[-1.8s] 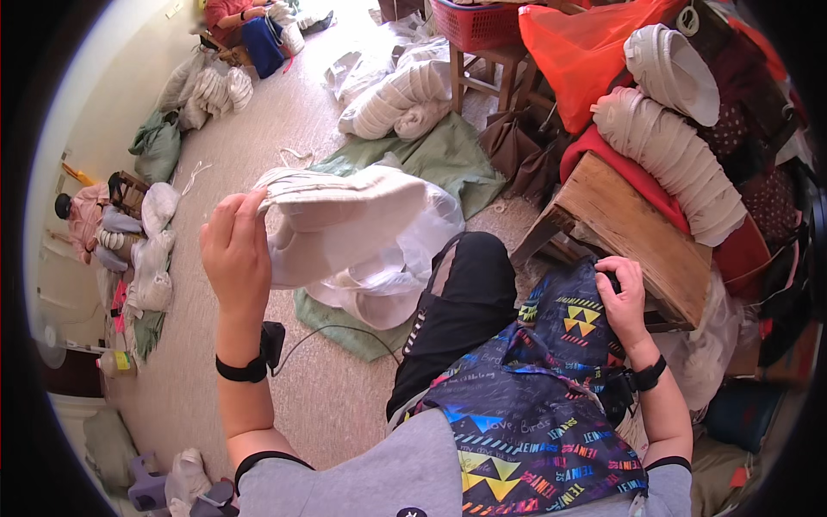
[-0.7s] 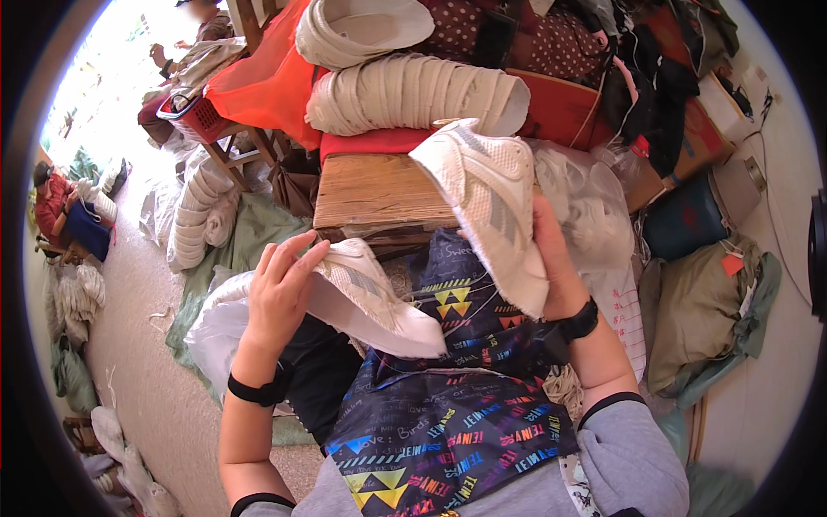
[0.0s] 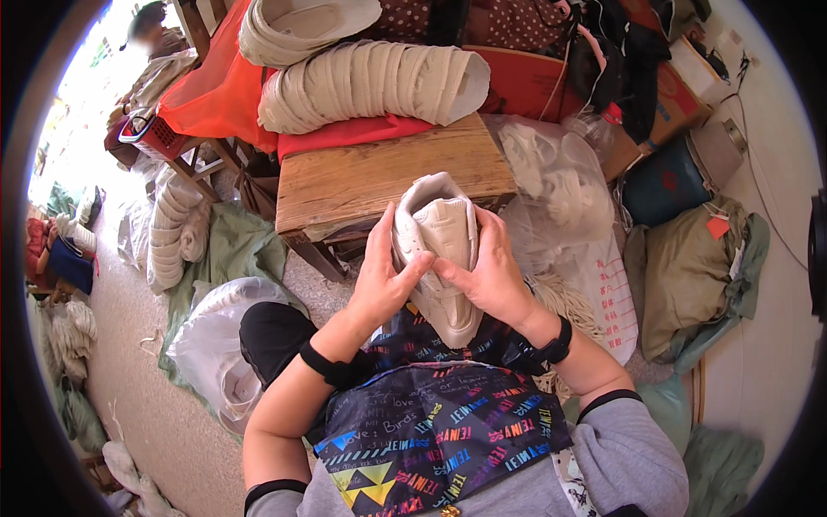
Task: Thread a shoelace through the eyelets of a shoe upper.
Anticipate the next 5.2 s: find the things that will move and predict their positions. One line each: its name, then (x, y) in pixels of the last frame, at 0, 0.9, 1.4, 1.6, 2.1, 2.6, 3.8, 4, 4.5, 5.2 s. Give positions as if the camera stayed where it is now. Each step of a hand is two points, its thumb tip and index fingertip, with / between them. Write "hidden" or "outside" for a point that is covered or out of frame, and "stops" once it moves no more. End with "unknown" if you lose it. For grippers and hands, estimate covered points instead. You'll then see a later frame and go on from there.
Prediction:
white mesh shoe upper: (441, 256) (441, 276) (441, 272) (436, 274) (436, 263) (436, 263) (436, 263) (436, 263) (437, 270) (438, 271)
white flat shoelace: hidden hidden hidden hidden hidden (513, 278) (442, 293) (446, 302) (456, 284) (449, 283)
left hand: (425, 256)/(388, 204) (422, 257)/(402, 222) (412, 239)/(400, 211) (398, 238)/(395, 230) (390, 249)/(385, 226) (507, 285)/(516, 259) (444, 304)/(445, 321) (444, 306)/(451, 318) (445, 316)/(437, 312) (446, 313)/(434, 279)
right hand: (434, 267)/(477, 206) (451, 241)/(462, 216) (533, 348)/(533, 351) (536, 351)/(539, 351) (540, 318)/(540, 319) (522, 282)/(519, 282) (447, 296)/(438, 285) (457, 302)/(457, 293) (464, 281)/(471, 275) (458, 282)/(466, 275)

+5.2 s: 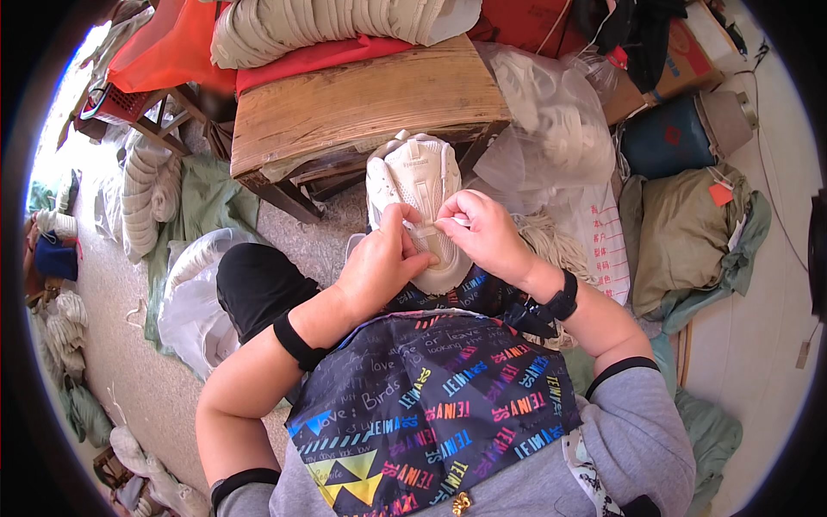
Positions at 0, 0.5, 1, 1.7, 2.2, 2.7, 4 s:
white flat shoelace: (429, 225) (423, 226) (419, 225) (378, 240) (414, 225) (425, 227) (435, 224)
left hand: (426, 259)/(413, 221) (424, 261)/(410, 222) (412, 228)/(404, 219) (136, 324)/(132, 325) (139, 318)/(138, 324) (106, 338)/(109, 333) (394, 228)/(389, 228)
right hand: (440, 224)/(449, 217) (434, 223)/(441, 219) (431, 221)/(436, 213) (500, 232)/(499, 227) (608, 219)/(602, 207) (664, 295)/(662, 297) (622, 210)/(618, 203)

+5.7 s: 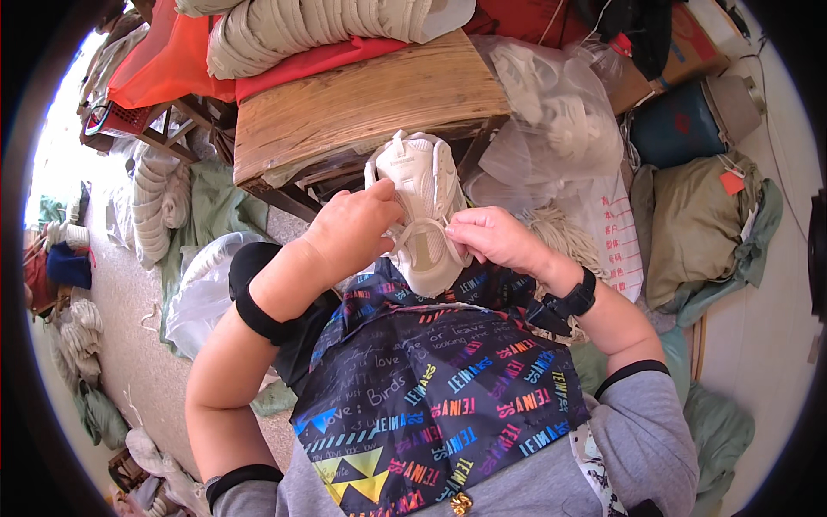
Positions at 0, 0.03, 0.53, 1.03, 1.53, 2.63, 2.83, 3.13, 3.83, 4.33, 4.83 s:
white flat shoelace: (424, 224) (424, 223) (421, 223) (420, 219) (419, 220) (417, 219) (418, 219) (411, 213) (438, 190) (430, 188) (423, 207)
left hand: (386, 244)/(394, 222) (385, 246)/(394, 224) (390, 238)/(392, 222) (395, 223)/(389, 217) (397, 234)/(388, 223) (400, 225)/(388, 222) (398, 214)/(388, 218) (396, 202)/(389, 207) (430, 208)/(436, 142) (436, 209)/(436, 161) (431, 182)/(424, 166)
right hand: (448, 228)/(455, 250) (448, 229)/(457, 252) (440, 221)/(454, 245) (443, 219)/(460, 242) (437, 218)/(448, 240) (433, 221)/(448, 220) (435, 224)/(447, 220) (433, 221)/(437, 189) (450, 233)/(453, 205) (449, 226)/(457, 207) (455, 222)/(458, 200)

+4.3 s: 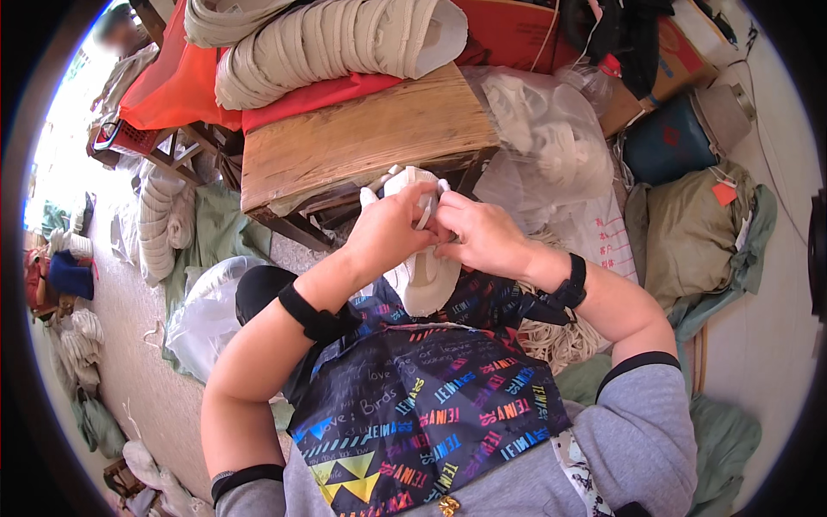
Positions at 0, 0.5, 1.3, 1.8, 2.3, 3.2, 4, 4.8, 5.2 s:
white mesh shoe upper: (419, 248) (422, 244) (416, 245) (410, 247) (410, 247) (395, 234) (416, 242) stops
white flat shoelace: (425, 217) (418, 236) (409, 248) (406, 252) (391, 257) (431, 200) (397, 236) (401, 247) (396, 242)
left hand: (431, 237)/(430, 192) (425, 212)/(419, 197) (409, 194)/(407, 178) (384, 192)/(390, 169) (378, 187)/(385, 163) (422, 258)/(442, 270) (399, 265)/(395, 256) (388, 264)/(388, 263) (358, 216)/(377, 247)
right hand: (443, 253)/(450, 235) (448, 249)/(451, 229) (433, 233)/(443, 223) (435, 177)/(416, 171) (388, 206)/(381, 218) unknown

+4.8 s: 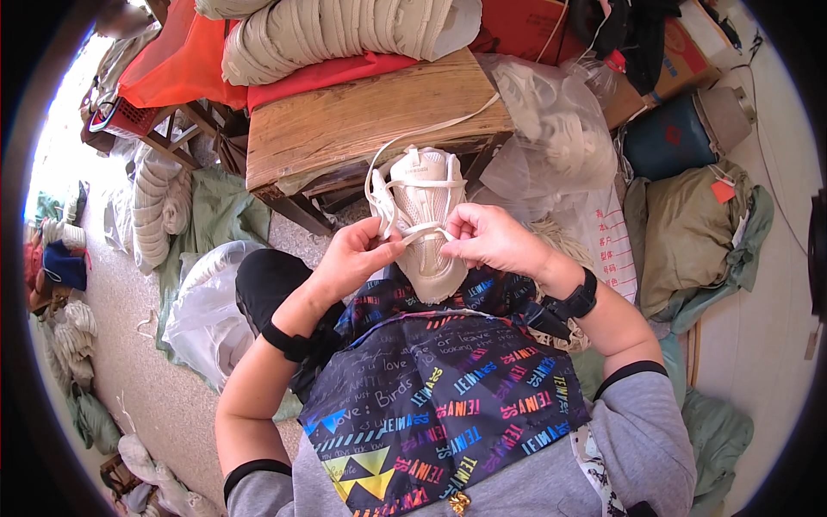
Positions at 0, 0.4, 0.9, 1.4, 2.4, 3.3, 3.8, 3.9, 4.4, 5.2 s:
white flat shoelace: (413, 229) (410, 223) (412, 165) (386, 163) (438, 220) (426, 223) stops
left hand: (400, 246)/(400, 246) (374, 195)/(391, 228) (316, 42)/(339, 103) (244, 23)/(301, 46) (177, 221)/(179, 208) (339, 202)/(351, 201) (392, 230)/(394, 242) (393, 234)/(396, 247) (400, 237)/(390, 254) (404, 230)/(405, 244)
right hand: (441, 251)/(453, 243) (454, 224)/(469, 223) (443, 296)/(431, 275) (432, 244)/(426, 230) (636, 111)/(633, 116) (501, 194)/(494, 202) (474, 212)/(477, 216) (472, 209)/(476, 214) (467, 213)/(468, 225) (455, 222)/(466, 234)

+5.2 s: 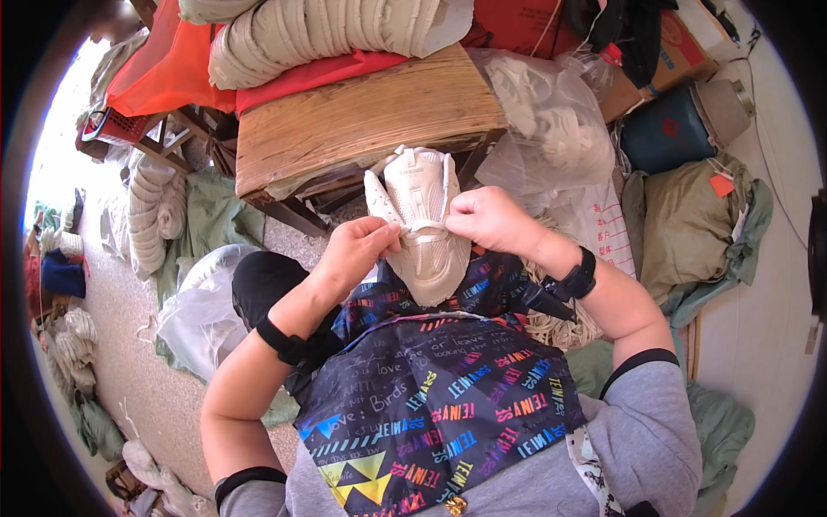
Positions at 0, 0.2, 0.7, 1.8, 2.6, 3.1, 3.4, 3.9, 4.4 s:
white flat shoelace: (424, 229) (423, 230) (425, 228) (418, 225) (419, 225) (410, 214) (392, 226) (406, 213) (444, 73)
left hand: (397, 232)/(399, 245) (399, 237)/(396, 245) (397, 226)/(396, 239) (390, 245)/(387, 222) (399, 229)/(389, 224) (391, 204)/(387, 209) (383, 170)/(389, 181) (372, 140)/(395, 141) (423, 131)/(452, 169)
right hand: (450, 222)/(461, 234) (451, 225)/(460, 228) (454, 218)/(442, 200) (440, 217)/(452, 214) (437, 213)/(445, 206) (428, 211)/(432, 215) (414, 207)/(415, 215) (420, 103)/(408, 126) unknown

